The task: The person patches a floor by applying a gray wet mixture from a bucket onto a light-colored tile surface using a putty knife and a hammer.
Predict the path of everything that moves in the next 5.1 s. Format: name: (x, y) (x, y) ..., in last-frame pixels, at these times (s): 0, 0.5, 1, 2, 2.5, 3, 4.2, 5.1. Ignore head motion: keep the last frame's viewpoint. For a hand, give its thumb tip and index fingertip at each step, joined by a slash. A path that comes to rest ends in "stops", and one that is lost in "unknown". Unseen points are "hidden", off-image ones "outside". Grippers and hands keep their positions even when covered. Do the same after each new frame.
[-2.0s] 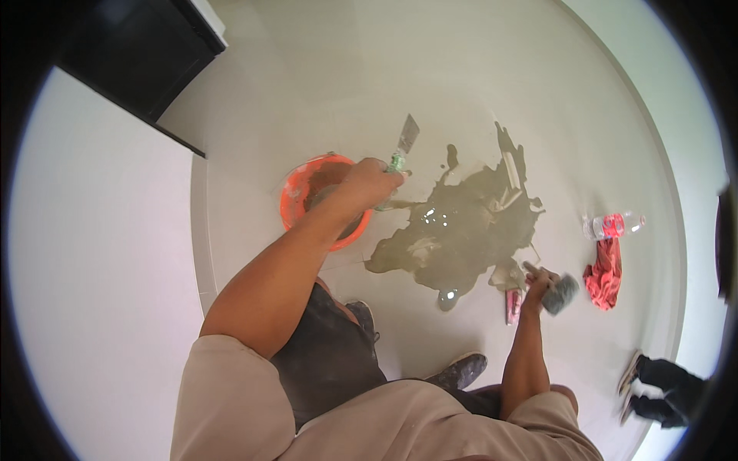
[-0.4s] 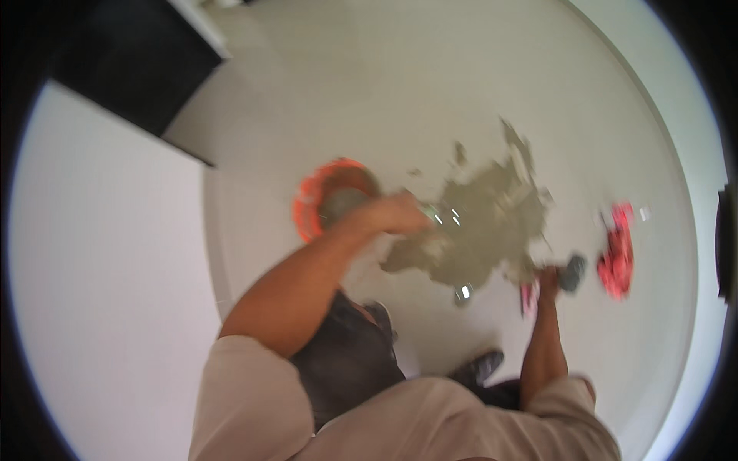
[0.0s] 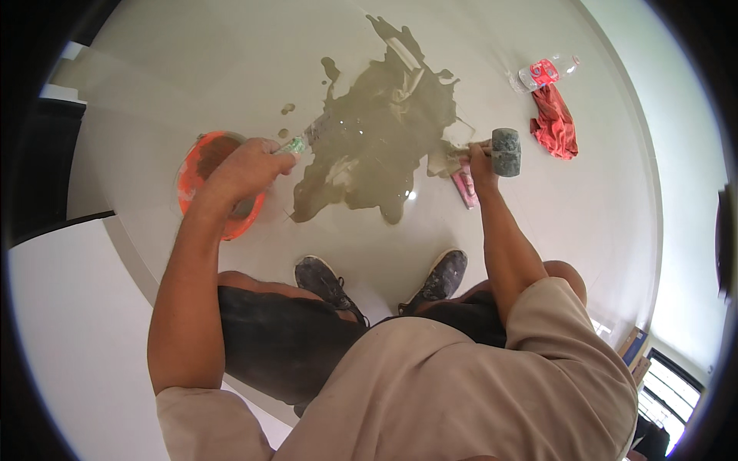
putty knife with green handle: (304, 138) (304, 138) (302, 137) (299, 122) (299, 114) (290, 117) (284, 119) (291, 115)
rubber mallet with wooden handle: (496, 152) (503, 157) (491, 148) (502, 118) (472, 55) (430, 28) (433, 56) (435, 71)
left hand: (292, 161)/(280, 175) (294, 155)/(282, 173) (291, 154)/(281, 174) (286, 147)/(275, 162) (289, 140)/(281, 151) (281, 144)/(272, 155) (276, 144)/(262, 164) (286, 142)/(273, 157)
right hand: (473, 146)/(471, 150) (480, 133)/(480, 133) (469, 140)/(466, 139) (513, 103)/(525, 105) (469, 50)/(496, 42) (422, 18)/(447, 5) (431, 50)/(455, 33) (429, 65)/(449, 48)

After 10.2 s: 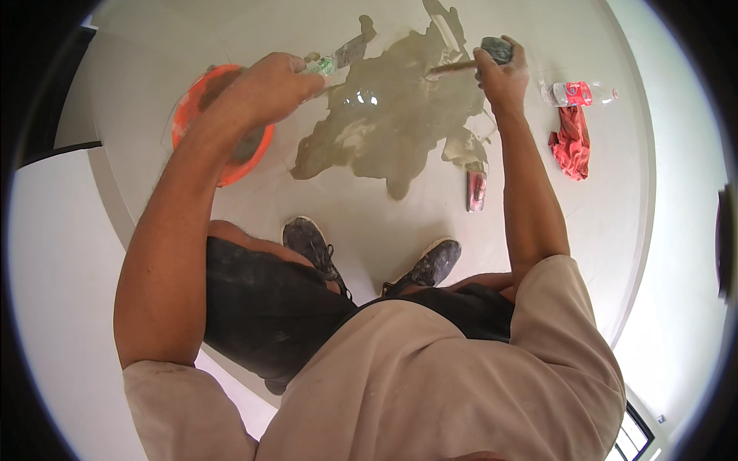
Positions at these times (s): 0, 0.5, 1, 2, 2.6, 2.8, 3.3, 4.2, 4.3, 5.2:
putty knife with green handle: (332, 62) (331, 64) (336, 59) (334, 62) (337, 55) (328, 53) (330, 53) (322, 61) stops
rubber mallet with wooden handle: (482, 58) (491, 60) (486, 62) (492, 60) (545, 64) (536, 80) (485, 102) (448, 79) (454, 72) (458, 75)
left hand: (318, 82)/(300, 95) (314, 87)/(296, 98) (319, 87)/(300, 97) (318, 82)/(300, 94) (318, 80)/(299, 96) (312, 78)/(293, 96) (306, 79)/(287, 98) (306, 82)/(282, 99) (302, 84)/(277, 102) (300, 85)/(275, 102)
right hand: (478, 52)/(501, 43) (482, 55)/(505, 47) (487, 53)/(511, 45) (479, 56)/(502, 45) (572, 51)/(558, 46) (581, 86)/(552, 65) (483, 99)/(468, 102) (447, 91)/(452, 98) stops

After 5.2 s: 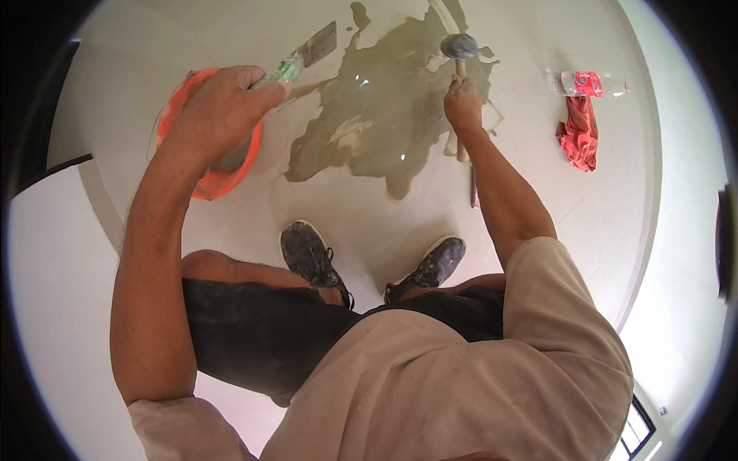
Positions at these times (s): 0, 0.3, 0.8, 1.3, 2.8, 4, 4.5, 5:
putty knife with green handle: (297, 61) (295, 61) (296, 62) (299, 62) (445, 96) (443, 113) (421, 127) (493, 87)
rubber mallet with wooden handle: (460, 62) (450, 60) (446, 71) (462, 61) (526, 171) stops
left hand: (280, 91)/(254, 112) (284, 88)/(260, 110) (276, 88)/(252, 110) (280, 91)/(254, 111) (349, 131)/(311, 139) (336, 114)/(298, 126) (324, 113)/(286, 125) (309, 111)/(276, 126)
right hand: (449, 80)/(454, 89) (446, 81)/(454, 87) (447, 77)/(454, 87) (452, 81)/(455, 88) (432, 105)/(427, 107) (442, 122)/(449, 110) (431, 137)/(440, 122) (493, 90)/(491, 96)

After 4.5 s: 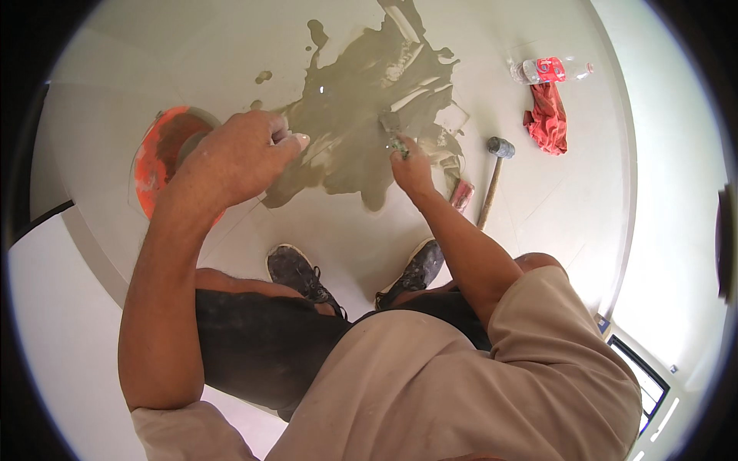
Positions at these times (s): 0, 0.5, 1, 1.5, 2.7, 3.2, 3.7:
putty knife with green handle: (393, 135) (461, 87) (454, 88) (432, 98) hidden (367, 142) (384, 117)
left hand: (297, 141)/(262, 158) (283, 142)/(252, 160) (286, 137)/(262, 152) (258, 126)/(245, 140) (258, 105)/(249, 124) (267, 107)/(252, 126) (284, 113)/(264, 128)
right hand: (404, 144)/(412, 127) (461, 90)/(460, 96) (457, 92)/(454, 101) (431, 105)/(431, 112) (358, 148)/(370, 142) (353, 155)/(369, 148) (399, 113)/(403, 112)

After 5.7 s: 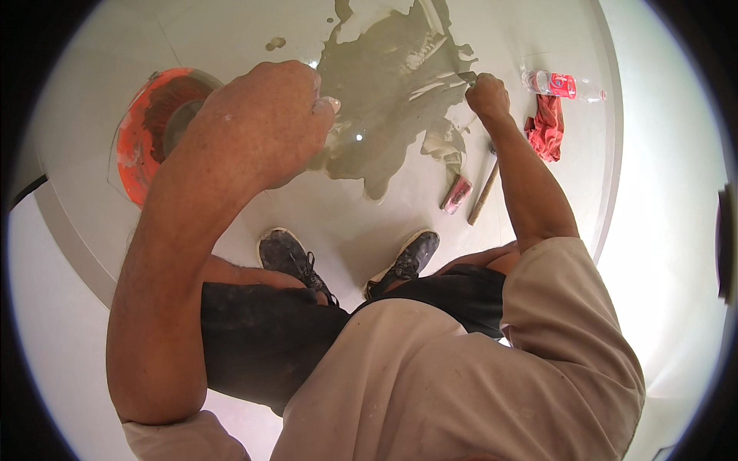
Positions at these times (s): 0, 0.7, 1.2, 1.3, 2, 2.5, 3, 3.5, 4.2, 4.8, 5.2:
putty knife with green handle: (470, 80) (441, 84) (426, 91) (426, 91) (395, 168) (397, 125) (403, 124) (322, 125) (377, 81) (358, 74) (309, 65)
left hand: (321, 104)/(288, 114) (317, 105)/(285, 121) (316, 108)/(282, 128) (326, 104)/(289, 125) (350, 101)/(310, 114) (338, 117)/(296, 134) (334, 121)/(295, 139) (317, 120)/(278, 139) (298, 125)/(263, 142) (367, 98)/(345, 123) (303, 82)/(288, 107)
right hand: (474, 88)/(477, 83) (441, 103)/(442, 94) (418, 112)/(420, 111) (419, 112)/(421, 112) (386, 170)/(399, 152) (382, 141)/(395, 134) (391, 139)/(400, 132) (312, 143)/(328, 124) (375, 94)/(387, 81) (363, 127)/(369, 112) (481, 149)/(496, 151)

